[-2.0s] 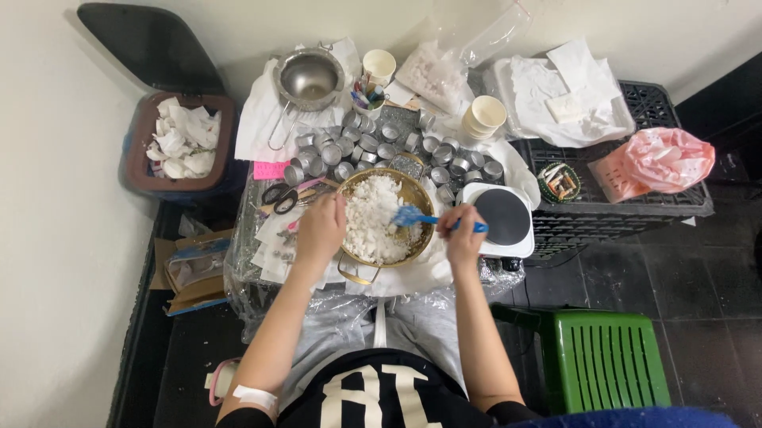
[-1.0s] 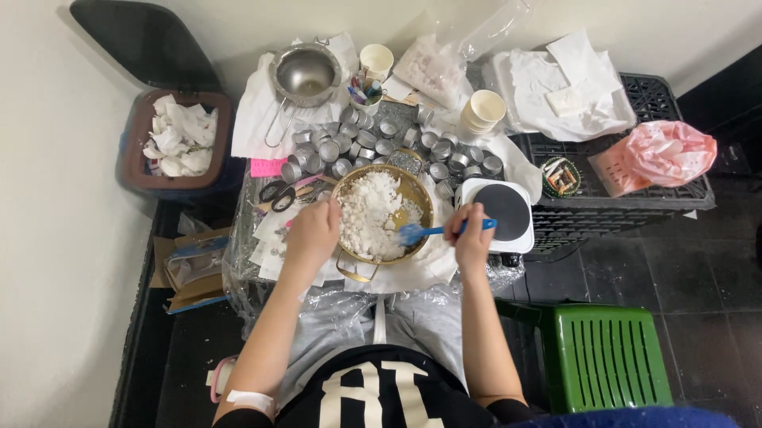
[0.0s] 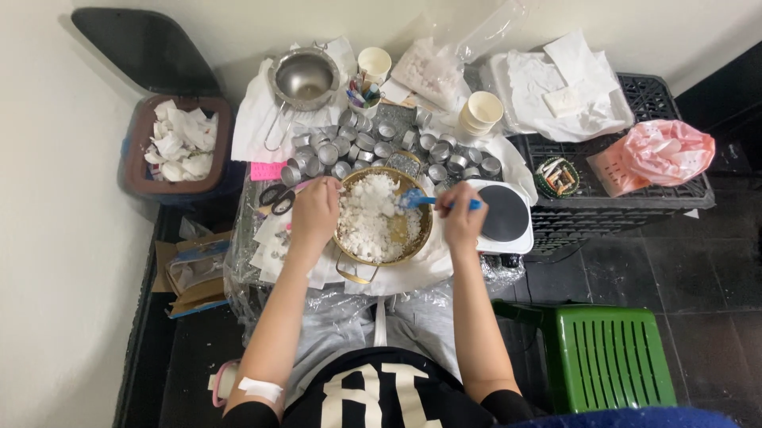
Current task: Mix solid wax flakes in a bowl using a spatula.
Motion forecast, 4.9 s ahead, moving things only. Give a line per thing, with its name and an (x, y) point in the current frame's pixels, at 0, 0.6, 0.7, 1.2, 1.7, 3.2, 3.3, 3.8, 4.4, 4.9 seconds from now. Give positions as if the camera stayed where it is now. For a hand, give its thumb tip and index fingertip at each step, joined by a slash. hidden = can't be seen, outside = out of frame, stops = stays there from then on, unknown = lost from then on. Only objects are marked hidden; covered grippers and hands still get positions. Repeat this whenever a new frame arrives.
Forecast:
blue spatula: (436, 201) (423, 193) (408, 194) (417, 194) (427, 223) (430, 230) (435, 229) (413, 221) (429, 221) (421, 227)
metal tweezers: hidden hidden hidden hidden hidden (348, 207) (348, 205) (355, 211) (357, 211) (361, 215)
left hand: (333, 183)/(338, 190) (346, 175)/(349, 183) (359, 180)/(361, 185) (351, 183)/(355, 187) (337, 201)/(341, 207) (347, 201)/(354, 203) (346, 202)/(352, 204) (352, 207)/(358, 210) (345, 205)/(351, 213) (350, 210)/(357, 216)
right hand: (472, 186)/(454, 205) (452, 176)/(437, 196) (429, 182)/(419, 203) (445, 184)/(430, 200) (476, 211)/(452, 229) (433, 237)/(430, 239) (452, 232)/(439, 236) (449, 213)/(433, 225) (471, 213)/(453, 226) (451, 217)/(436, 229)

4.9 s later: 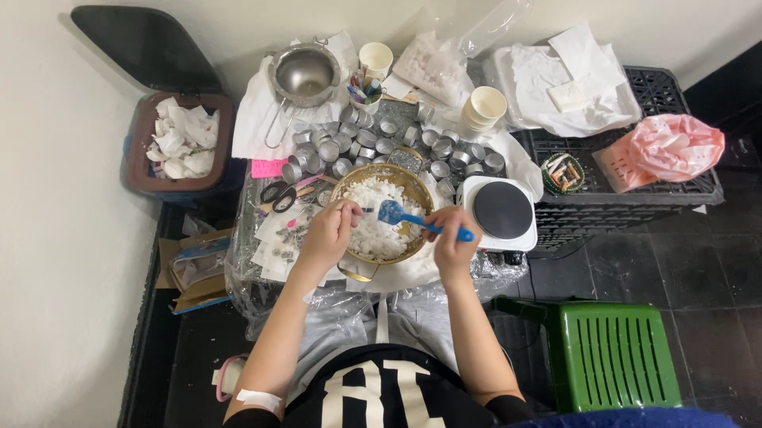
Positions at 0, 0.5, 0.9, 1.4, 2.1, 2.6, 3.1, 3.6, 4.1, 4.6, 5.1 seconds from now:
blue spatula: (421, 222) (414, 224) (424, 226) (408, 226) (412, 230) (417, 227) (430, 224) (445, 219) (437, 209) (422, 243) (414, 209)
metal tweezers: (361, 210) (360, 208) (357, 207) (361, 209) (356, 208) (341, 205) (281, 210) stops
left hand: (349, 206)/(357, 211) (351, 209)/(357, 211) (344, 207)/(352, 210) (347, 206)/(354, 214) (342, 204)/(351, 212) (328, 207)/(338, 213) (258, 216)/(274, 211) (259, 212)/(234, 200) (282, 220)/(281, 208) (349, 253)/(339, 250) (346, 251)/(330, 224)
right hand: (452, 211)/(436, 224) (452, 219)/(434, 231) (464, 224)/(446, 233) (433, 222)/(419, 234) (436, 238)/(422, 238) (435, 228)/(426, 234) (460, 214)/(454, 218) (471, 221)/(463, 221) (442, 208)/(438, 207) (440, 231)/(436, 233) (438, 208)/(432, 208)

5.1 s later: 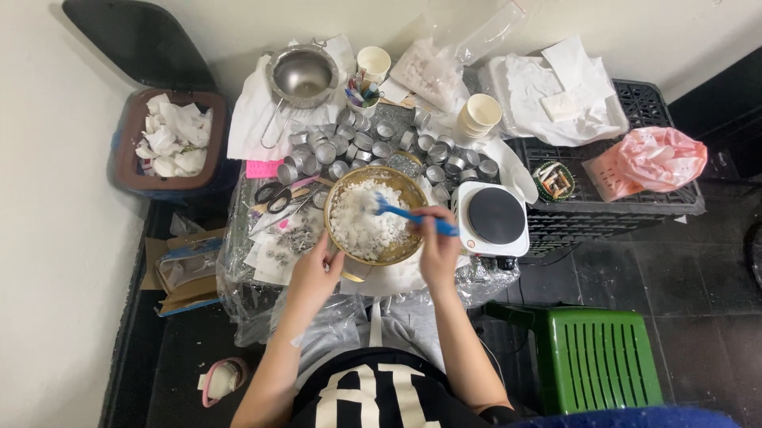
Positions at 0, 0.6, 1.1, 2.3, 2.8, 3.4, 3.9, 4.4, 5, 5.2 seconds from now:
blue spatula: (412, 216) (405, 201) (407, 237) (430, 243) (382, 234) (376, 231) (401, 211) (407, 217) (411, 215) (377, 229)
left hand: (343, 256)/(327, 229) (328, 245)/(314, 212) (309, 216)/(303, 203) (308, 219)/(301, 205) (309, 220)/(301, 207) (307, 220)/(300, 208) (310, 224)/(302, 211) (313, 227)/(306, 210) (335, 251)/(309, 234) (349, 263)/(326, 262)
right hand: (436, 216)/(430, 215) (423, 202)/(421, 202) (426, 242)/(425, 245) (460, 228)/(450, 244) (410, 230)/(406, 240) (396, 231)/(386, 245) (423, 205)/(409, 216) (425, 206)/(413, 220) (431, 210)/(416, 222) (387, 228)/(379, 240)

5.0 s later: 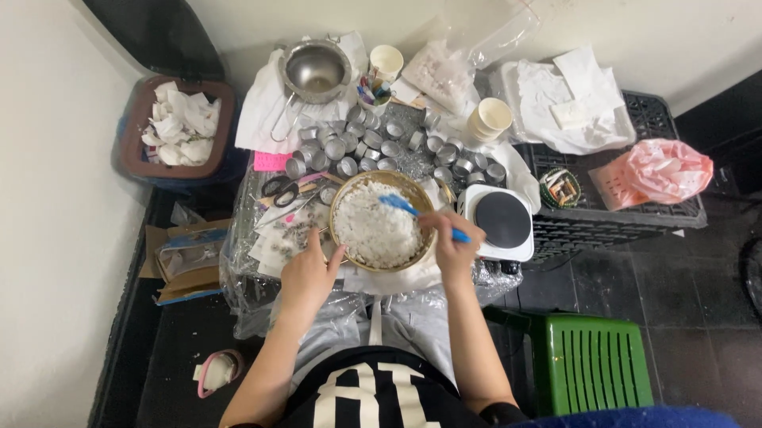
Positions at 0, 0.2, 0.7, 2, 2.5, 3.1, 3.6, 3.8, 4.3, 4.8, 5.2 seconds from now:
blue spatula: (420, 215) (384, 228) (390, 231) (413, 220) (447, 228) (451, 233) (448, 239) (435, 230) (423, 235) (432, 237) (427, 231)
left hand: (341, 248)/(316, 230) (355, 260)/(331, 258) (382, 291)/(375, 293) (359, 253)/(342, 243) (363, 229)/(356, 208) (368, 207)/(356, 180) (355, 221)/(356, 179) (353, 225)/(351, 180) (352, 220)/(355, 184) (350, 220)/(353, 184) (342, 222)/(353, 185)
right hand: (440, 211)/(425, 222) (395, 227)/(386, 239) (415, 223)/(405, 244) (430, 215)/(416, 230) (472, 216)/(454, 237) (475, 209)/(459, 234) (477, 213)/(457, 239) (473, 213)/(453, 229) (447, 221)/(432, 239) (452, 221)/(437, 241) (455, 217)/(439, 234)

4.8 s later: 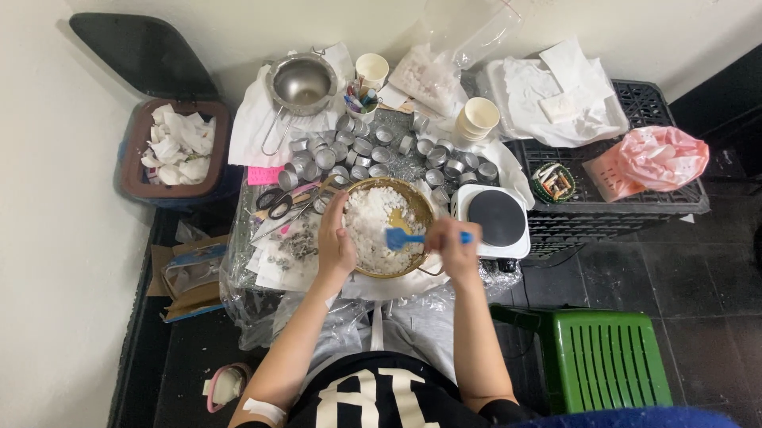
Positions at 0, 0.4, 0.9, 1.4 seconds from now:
right hand: (442, 223)/(430, 243) (446, 218)/(431, 236) (463, 211)/(445, 231) (461, 212)/(442, 233)

